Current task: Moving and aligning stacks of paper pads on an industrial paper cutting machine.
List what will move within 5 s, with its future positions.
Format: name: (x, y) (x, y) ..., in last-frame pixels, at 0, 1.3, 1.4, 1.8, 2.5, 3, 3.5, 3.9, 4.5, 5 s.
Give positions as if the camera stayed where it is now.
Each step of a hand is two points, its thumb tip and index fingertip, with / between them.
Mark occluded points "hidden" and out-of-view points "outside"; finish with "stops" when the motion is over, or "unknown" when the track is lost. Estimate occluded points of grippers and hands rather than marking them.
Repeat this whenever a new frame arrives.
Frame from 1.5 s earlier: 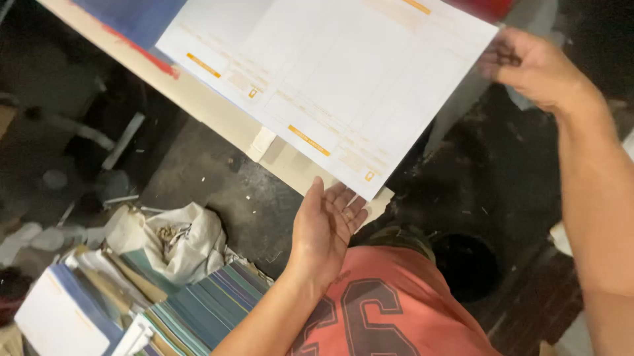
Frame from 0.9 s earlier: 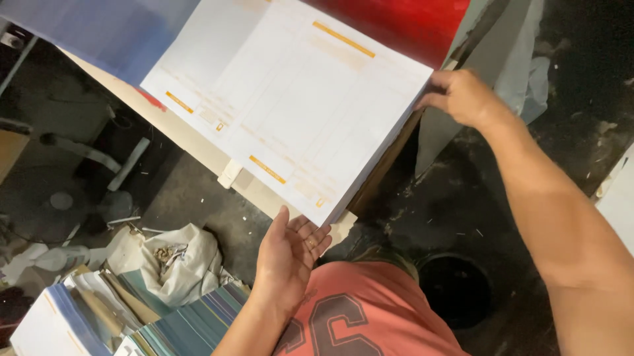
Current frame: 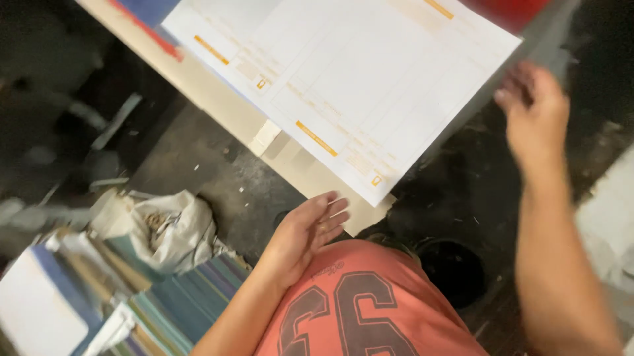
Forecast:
stack of white forms with orange print and blue edges: (342, 74) (306, 22) (297, 20) (298, 12) (305, 24) (309, 6) (294, 10) (320, 31) stops
long cream flat strip: (265, 137) (265, 137) (265, 137) (265, 137) (265, 137) (265, 137) (265, 137) (265, 137) (279, 118) (296, 210)
left hand: (319, 200)/(337, 196) (195, 59)/(189, 30) (190, 49)/(186, 28) (180, 38)/(177, 26) outside (176, 1)/outside outside (246, 95)/(239, 12) (262, 86)/(273, 24) (262, 87)/(273, 27)
right hand: (500, 95)/(517, 62) (365, 174)/(366, 176) (361, 173)/(364, 175) (367, 154)/(379, 149) (406, 153)/(408, 140) (399, 140)/(419, 130) (412, 147)/(420, 135) (338, 179)/(344, 175) (289, 107)/(281, 103) (291, 249)/(286, 245)

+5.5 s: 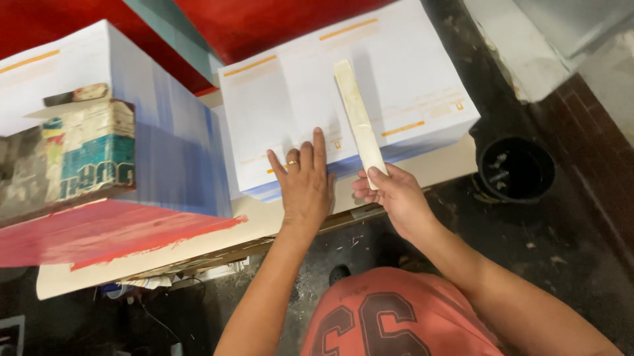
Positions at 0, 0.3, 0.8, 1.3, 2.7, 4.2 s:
stack of white forms with orange print and blue edges: (344, 97) (344, 97) (344, 97) (344, 97) (344, 107) (319, 119)
long cream flat strip: (360, 123) (343, 126) (332, 146) stops
left hand: (332, 177)/(313, 129) (331, 177)/(313, 130) (335, 191)/(300, 137) (265, 198)/(233, 172) (258, 189)/(250, 180) (264, 211)/(237, 198)
right hand: (372, 169)/(360, 174) (360, 164)/(349, 170) (471, 153)/(475, 148) (490, 136)/(508, 106) (485, 132)/(491, 117) (427, 149)/(434, 134)

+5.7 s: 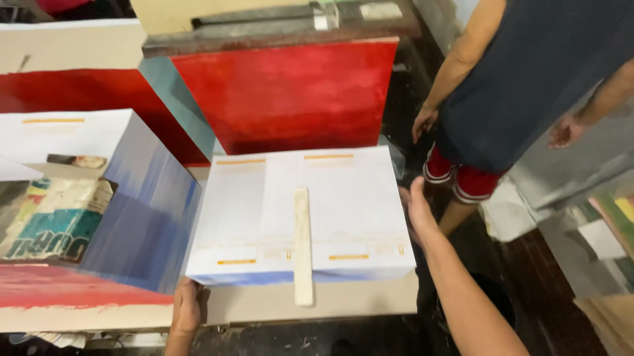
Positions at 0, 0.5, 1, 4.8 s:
left hand: (193, 280)/(206, 272) (214, 258)/(225, 240) (276, 270)/(243, 239) outside
right hand: (420, 178)/(387, 189) (523, 272)/(500, 274) (574, 293)/(577, 301) unknown

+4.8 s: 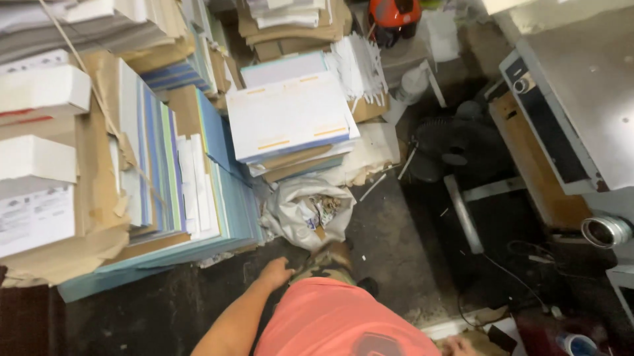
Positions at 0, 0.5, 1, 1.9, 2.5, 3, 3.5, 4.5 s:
left hand: (297, 272)/(288, 261) (314, 208)/(310, 191) (321, 167)/(320, 144) (317, 166)/(318, 161) (319, 168)/(321, 162) (322, 171)/(323, 154) (323, 169)/(324, 158) (299, 196)/(300, 195)

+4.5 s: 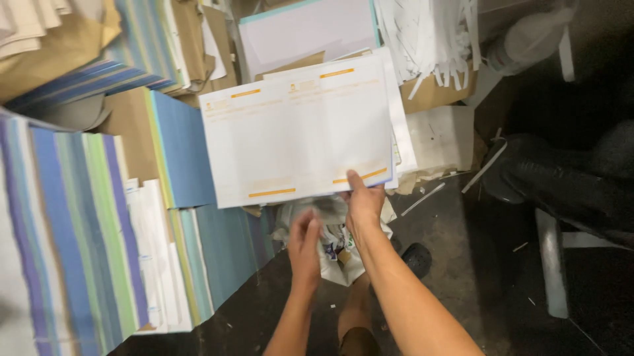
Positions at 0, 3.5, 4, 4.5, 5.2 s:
thin batch of white and blue printed forms: (297, 131) outside outside outside outside
right hand: (351, 173)/(364, 164) outside outside outside outside

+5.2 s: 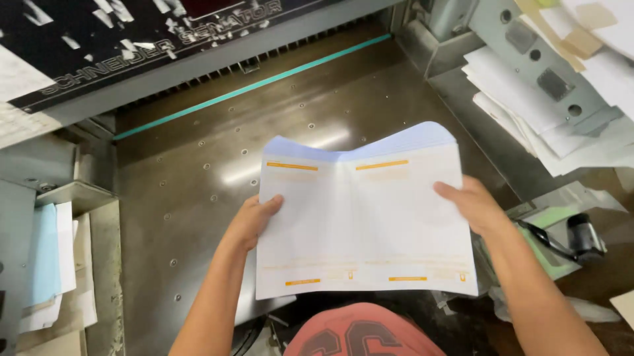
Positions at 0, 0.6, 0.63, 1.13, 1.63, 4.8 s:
thin batch of white and blue printed forms: (363, 218) (371, 177) (369, 175) (365, 177) (371, 181) (341, 210)
left hand: (279, 203)/(286, 203) (254, 200)/(244, 183) (251, 197)/(247, 185) (247, 198)/(244, 186) (248, 203)/(242, 190) unknown
right hand: (436, 191)/(432, 188) (489, 175)/(498, 157) (492, 171)/(499, 155) (500, 164)/(503, 149) (502, 181)/(507, 163) (396, 218)/(387, 213)

